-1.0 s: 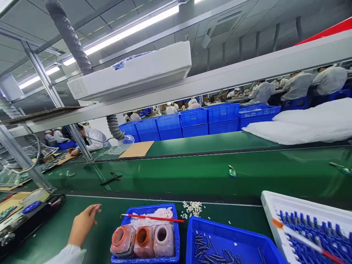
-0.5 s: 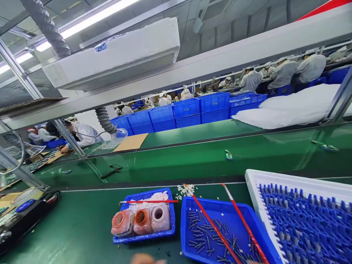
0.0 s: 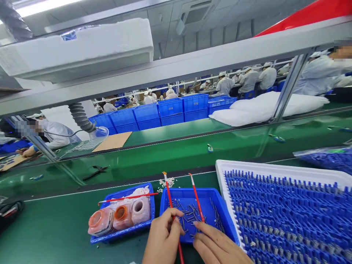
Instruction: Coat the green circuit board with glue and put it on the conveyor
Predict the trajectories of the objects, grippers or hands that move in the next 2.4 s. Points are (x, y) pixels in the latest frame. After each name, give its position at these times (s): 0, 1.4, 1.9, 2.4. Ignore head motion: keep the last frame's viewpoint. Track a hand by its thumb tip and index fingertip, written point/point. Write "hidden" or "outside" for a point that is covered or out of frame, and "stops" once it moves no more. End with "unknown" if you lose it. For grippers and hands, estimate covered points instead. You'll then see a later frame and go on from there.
right hand: (204, 247)/(190, 243) (211, 228)/(196, 213) (207, 231)/(196, 218) unknown

